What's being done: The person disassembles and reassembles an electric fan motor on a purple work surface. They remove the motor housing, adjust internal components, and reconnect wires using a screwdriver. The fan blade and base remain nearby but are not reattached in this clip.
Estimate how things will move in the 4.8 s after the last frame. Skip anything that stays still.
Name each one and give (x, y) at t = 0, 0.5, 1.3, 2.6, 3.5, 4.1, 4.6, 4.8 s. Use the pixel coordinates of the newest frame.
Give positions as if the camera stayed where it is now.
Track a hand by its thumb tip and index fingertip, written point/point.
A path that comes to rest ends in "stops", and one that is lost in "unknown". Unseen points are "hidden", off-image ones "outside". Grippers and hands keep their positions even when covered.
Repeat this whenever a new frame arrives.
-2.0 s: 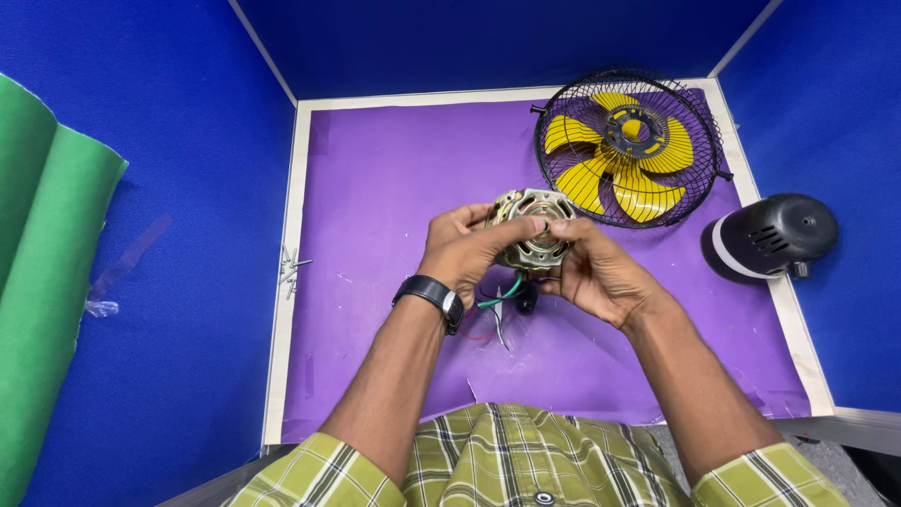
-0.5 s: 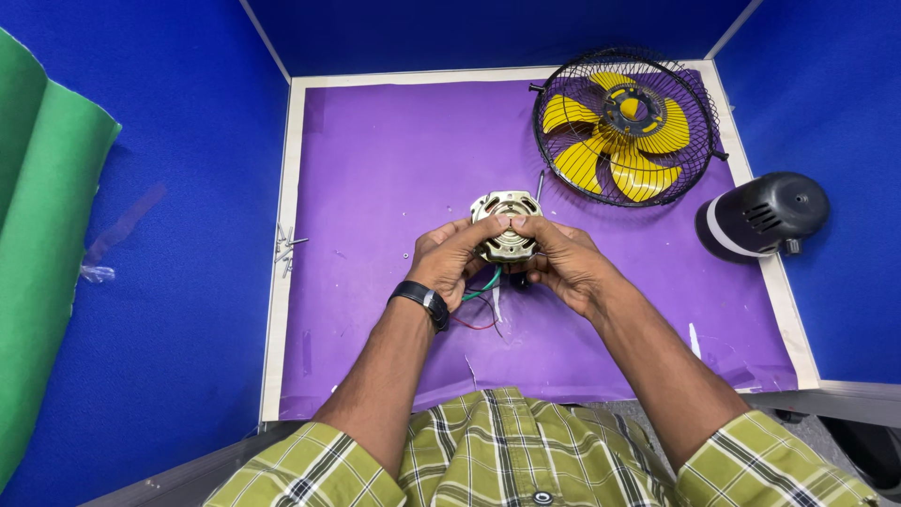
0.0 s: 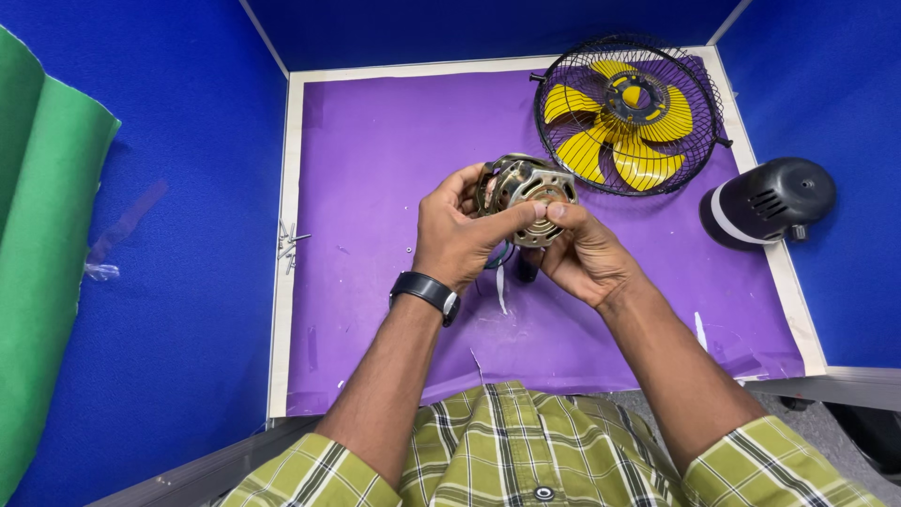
metal fan motor with shaft and wires: (528, 201) (533, 203) (481, 214) (448, 226) (458, 245) (523, 230) (549, 232) (549, 232)
left hand: (534, 205)/(504, 167) (539, 253)/(510, 169) (491, 249)/(453, 195) (463, 253)/(422, 214) (492, 266)/(458, 224) (531, 276)/(489, 236) (548, 278)/(513, 258) (547, 279)/(514, 260)
right hand: (548, 208)/(526, 190) (565, 258)/(543, 172) (506, 241)/(487, 183) (480, 243)/(450, 190) (443, 186)/(429, 170) (433, 189)/(425, 177) (440, 207)/(446, 202) (451, 197)/(446, 197)

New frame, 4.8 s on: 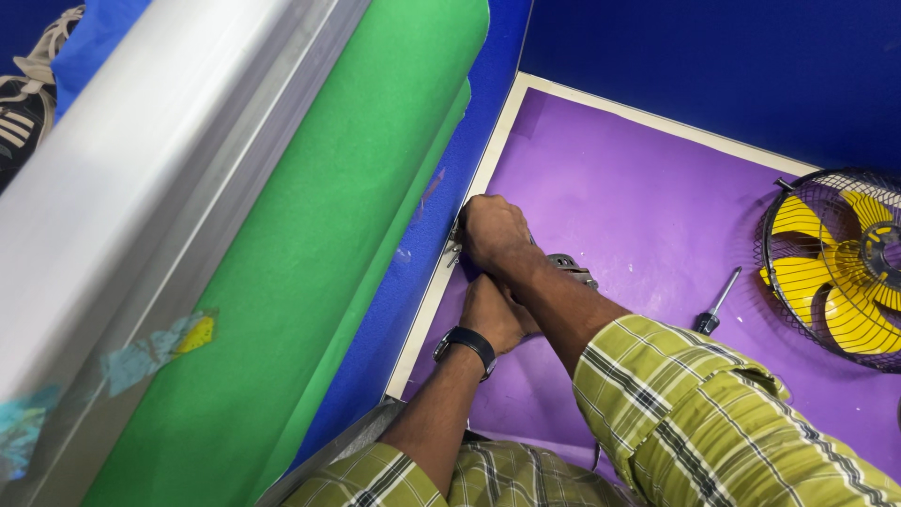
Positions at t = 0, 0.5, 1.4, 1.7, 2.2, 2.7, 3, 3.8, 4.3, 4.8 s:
metal fan motor with shaft and wires: (563, 270) (563, 271) (469, 244) (446, 231) (446, 235) (452, 248) (459, 244) (459, 240) stops
long silver bolt: hidden hidden (490, 206) (476, 220) (455, 229) (467, 242) (468, 241) (472, 240) (460, 236) (457, 232)
left hand: (557, 316)/(527, 294) (552, 315)/(527, 298) (479, 259)/(445, 239) (457, 239)/(424, 229) (462, 242)/(426, 232) (471, 259)/(432, 245) (482, 244)/(442, 243) (482, 245)/(436, 239) (476, 245)/(440, 227) (473, 244)/(438, 219)
right hand: (471, 228)/(466, 227) (475, 235)/(470, 232) (499, 211)/(493, 201) (483, 230)/(484, 225) (467, 237)/(467, 232) (475, 246)/(481, 247) (480, 240)/(486, 237) (479, 240)/(486, 225) (467, 237)/(476, 221) (459, 243)/(472, 215)

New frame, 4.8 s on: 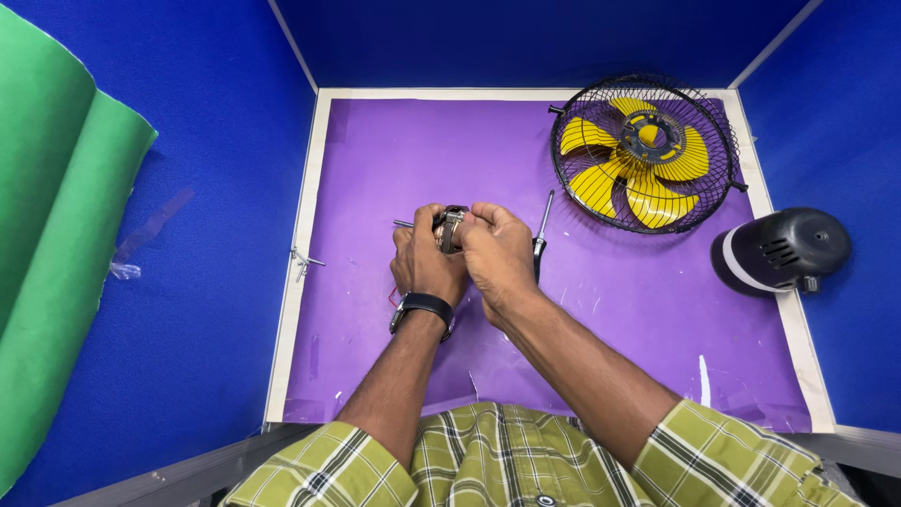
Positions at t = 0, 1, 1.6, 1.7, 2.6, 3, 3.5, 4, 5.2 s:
metal fan motor with shaft and wires: (452, 228) (451, 233) (455, 244) (456, 244) (474, 256) (467, 250) (467, 242) stops
long silver bolt: (456, 223) (460, 220) hidden hidden hidden hidden (477, 232) stops
left hand: (472, 235)/(437, 211) (485, 248)/(436, 220) (472, 268)/(432, 239) (475, 268)/(427, 243) (481, 281)/(455, 249) (482, 276)/(452, 235) (493, 266)/(455, 226) (492, 260)/(461, 219) (462, 238)/(459, 232)
right hand: (458, 232)/(470, 206) (481, 228)/(472, 213) (479, 262)/(468, 243) (478, 266)/(471, 246) (493, 273)/(490, 261) (490, 265)/(486, 243) (490, 243)/(477, 227) (469, 235)/(493, 220) (484, 235)/(503, 229)

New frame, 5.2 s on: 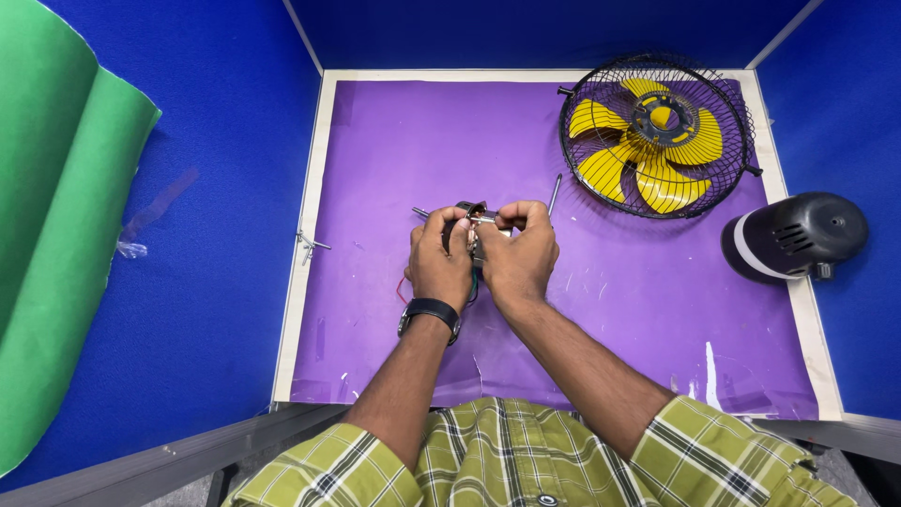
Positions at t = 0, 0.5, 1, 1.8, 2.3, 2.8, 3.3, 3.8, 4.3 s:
right hand: (486, 222)/(506, 216) (489, 217)/(510, 213) (492, 217)/(518, 212) (491, 219)/(520, 214) (492, 220)/(524, 215) (491, 220)/(522, 214) (487, 224)/(506, 217) (477, 231)/(506, 210) (481, 221)/(510, 200)

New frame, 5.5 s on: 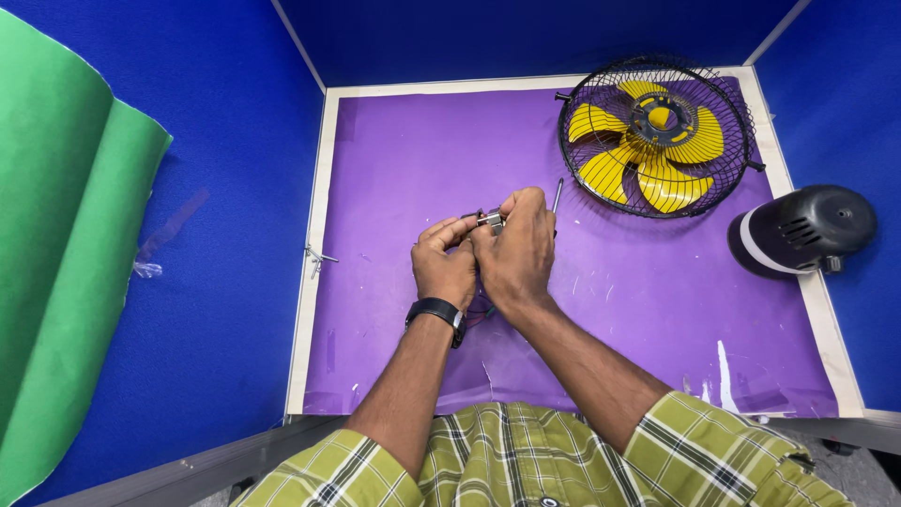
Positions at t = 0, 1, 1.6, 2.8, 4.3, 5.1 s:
metal fan motor with shaft and wires: (484, 228) (488, 224) (488, 225) (500, 225) (482, 246) (483, 251)
long silver bolt: (489, 217) (492, 212) (490, 213) (507, 210) (486, 220) (489, 217)
right hand: (485, 231)/(510, 208) (487, 226)/(514, 205) (486, 231)/(509, 208) (500, 217)/(533, 200) (483, 231)/(511, 205) (486, 225)/(514, 201)

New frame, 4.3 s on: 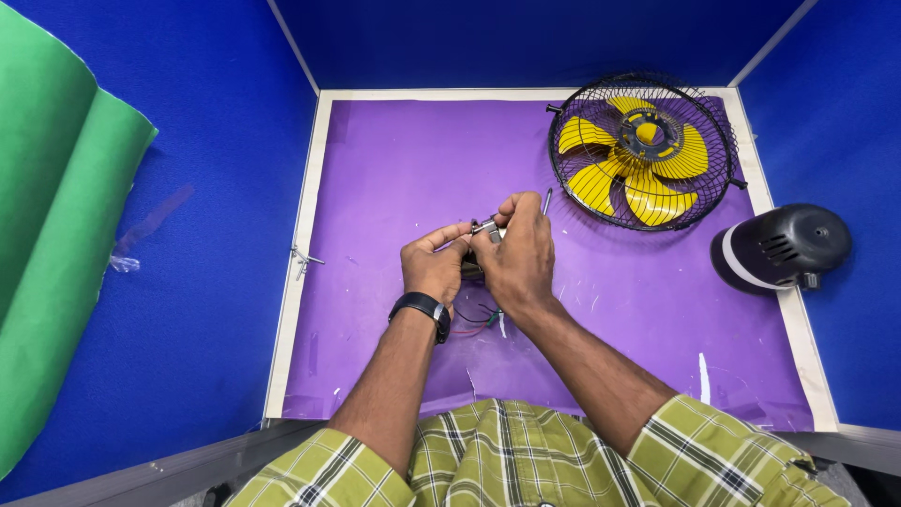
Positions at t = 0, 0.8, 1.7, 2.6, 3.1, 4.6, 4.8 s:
long silver bolt: (484, 224) (487, 221) (489, 216) (490, 212) (500, 215) stops
left hand: (470, 237)/(472, 226) (472, 237)/(474, 227) (475, 234)/(476, 221) (473, 233)/(477, 219) (486, 235)/(491, 223) (487, 227)/(487, 223) (487, 228)/(489, 220)
right hand: (481, 234)/(509, 210) (484, 229)/(512, 206) (487, 223)/(515, 200) (484, 223)/(510, 201) (495, 223)/(521, 198) stops

